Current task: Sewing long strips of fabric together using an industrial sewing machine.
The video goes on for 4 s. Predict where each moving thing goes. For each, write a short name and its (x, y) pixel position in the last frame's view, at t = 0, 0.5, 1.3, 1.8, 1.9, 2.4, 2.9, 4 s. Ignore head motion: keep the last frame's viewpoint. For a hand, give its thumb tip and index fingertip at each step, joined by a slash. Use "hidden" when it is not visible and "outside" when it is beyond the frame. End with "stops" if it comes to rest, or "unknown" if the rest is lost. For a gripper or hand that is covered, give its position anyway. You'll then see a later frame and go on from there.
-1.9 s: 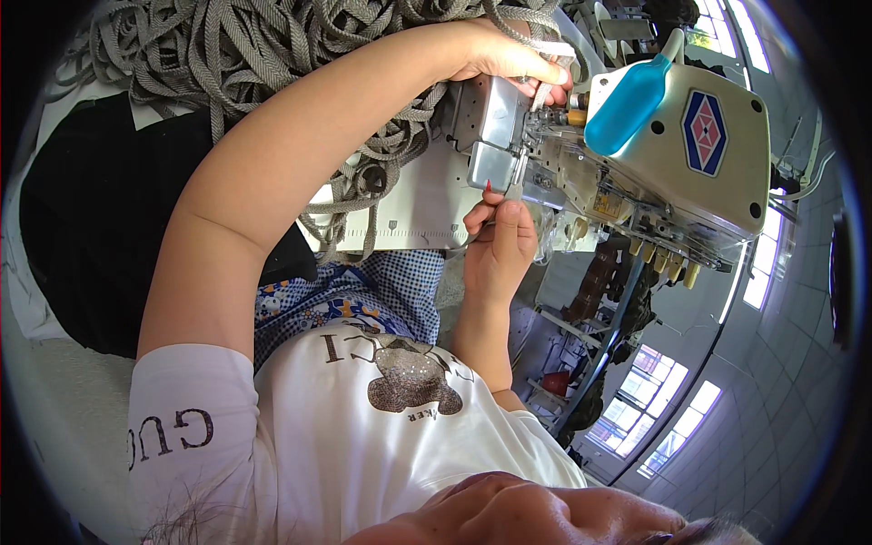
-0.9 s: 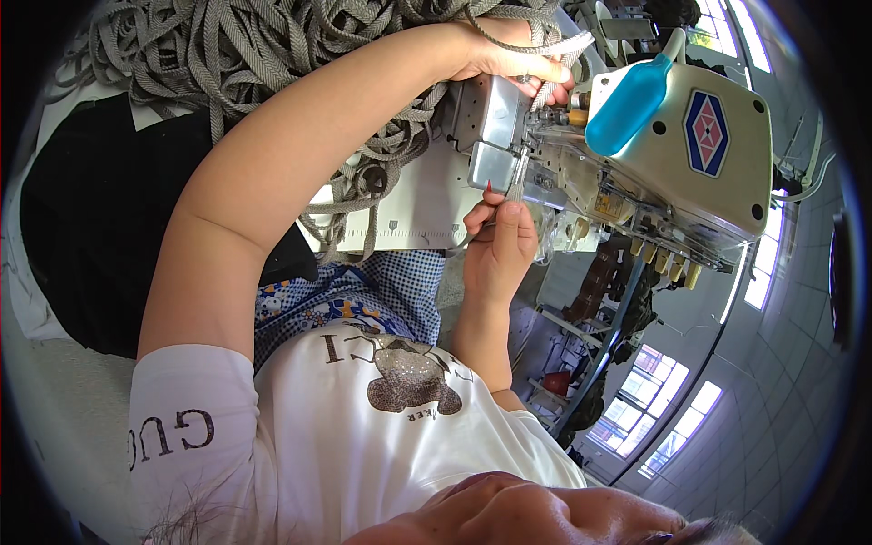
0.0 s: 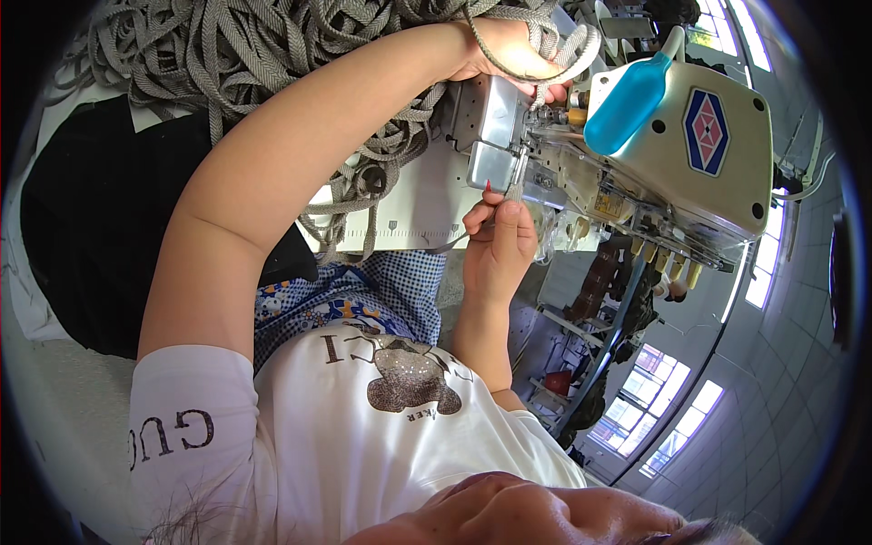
long gray fabric strip: (541, 94) (548, 95) (543, 93) (542, 94) (543, 94) (542, 94) (541, 91) (552, 74)
left hand: (563, 74)/(568, 80) (572, 74)/(570, 86) (569, 77)/(565, 84) (570, 79)/(568, 85) (569, 79)/(566, 84) (523, 85)/(530, 82) (563, 84)/(560, 86) (566, 79)/(559, 93)

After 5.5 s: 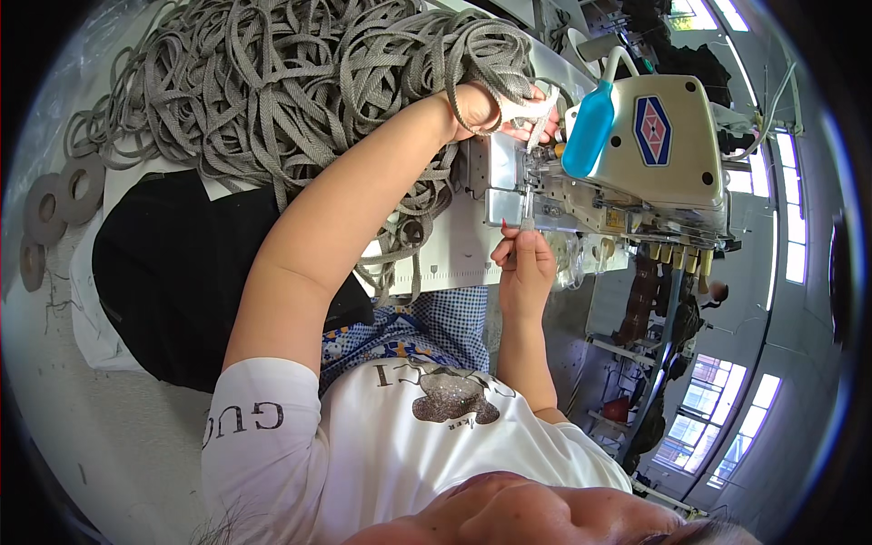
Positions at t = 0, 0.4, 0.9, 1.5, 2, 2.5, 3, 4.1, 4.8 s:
long gray fabric strip: (540, 125) (539, 123) (534, 120) (530, 116) (529, 110) (521, 88) (513, 77) (495, 62) (468, 36)
left hand: (554, 97)/(557, 113) (553, 89)/(558, 99) (541, 78)/(548, 84) (518, 61)/(528, 65) (514, 53)/(521, 57) (509, 52)/(514, 54) (502, 50)/(507, 51) (487, 24)/(494, 25) (493, 23)/(524, 40)
right hand: (528, 232)/(507, 231) (530, 232)/(507, 233) (526, 233)/(504, 232) (522, 232)/(498, 232) (523, 234)/(496, 234) (521, 232)/(494, 236) (519, 228)/(491, 233) (508, 244)/(483, 246) (484, 284)/(467, 289)

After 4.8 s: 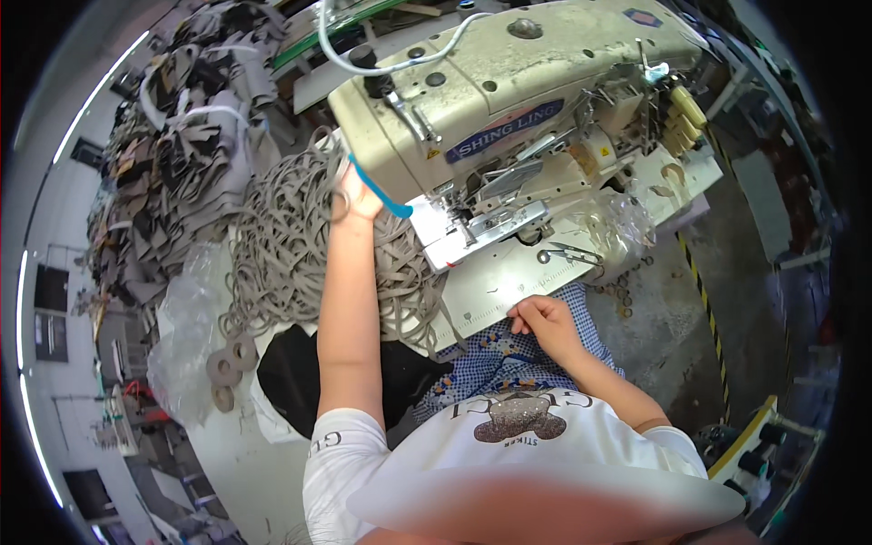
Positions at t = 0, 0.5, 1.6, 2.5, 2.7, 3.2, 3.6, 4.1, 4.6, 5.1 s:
long gray fabric strip: (341, 174) (328, 162) (324, 125) (322, 140) (322, 142) (300, 164) (291, 176) (301, 185) (298, 191) (286, 196)
left hand: (347, 150)/(370, 134) (349, 116)/(362, 109) (316, 112)/(320, 108) (303, 128)/(308, 123) (300, 132)/(305, 127) (263, 159)/(266, 155) (252, 174)/(254, 169) (253, 178)/(256, 173) (247, 191)/(250, 185) (230, 204)/(233, 197)
right hand: (521, 305)/(511, 316) (520, 329)/(510, 339) (518, 332)/(510, 342) (517, 338)/(508, 348) (516, 340)/(507, 350) (517, 347)/(509, 356) (520, 346)/(512, 356) (571, 265)/(572, 250) (577, 252)/(577, 244) (580, 248)/(581, 244)

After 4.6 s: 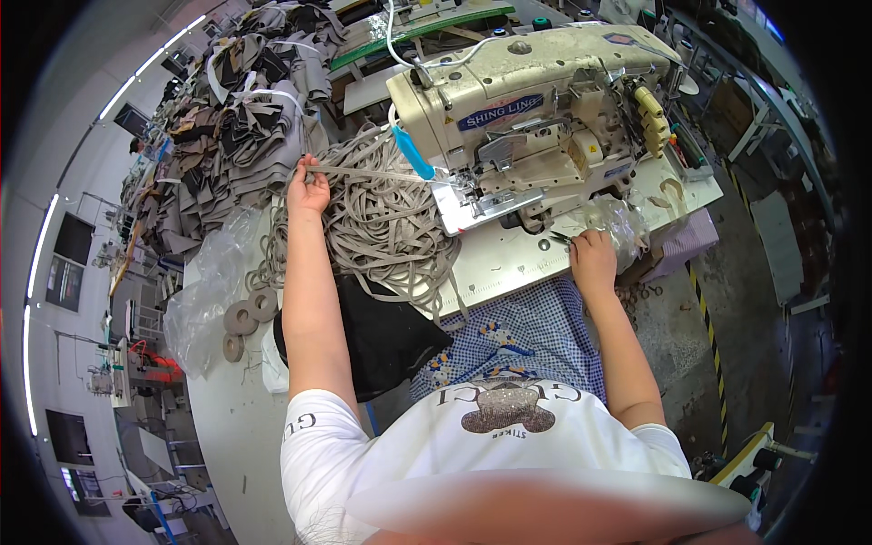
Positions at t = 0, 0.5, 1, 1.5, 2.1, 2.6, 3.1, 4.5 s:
long gray fabric strip: (341, 172) (328, 177) (311, 187) (324, 188) (300, 195) (287, 207) (275, 218) (301, 202)
left hand: (297, 164)/(300, 160) (279, 174)/(282, 169) (261, 190)/(264, 183) (274, 188)/(278, 181) (249, 200)/(252, 194) (238, 213)/(240, 204) (233, 225)/(235, 216) (235, 211)/(237, 204)

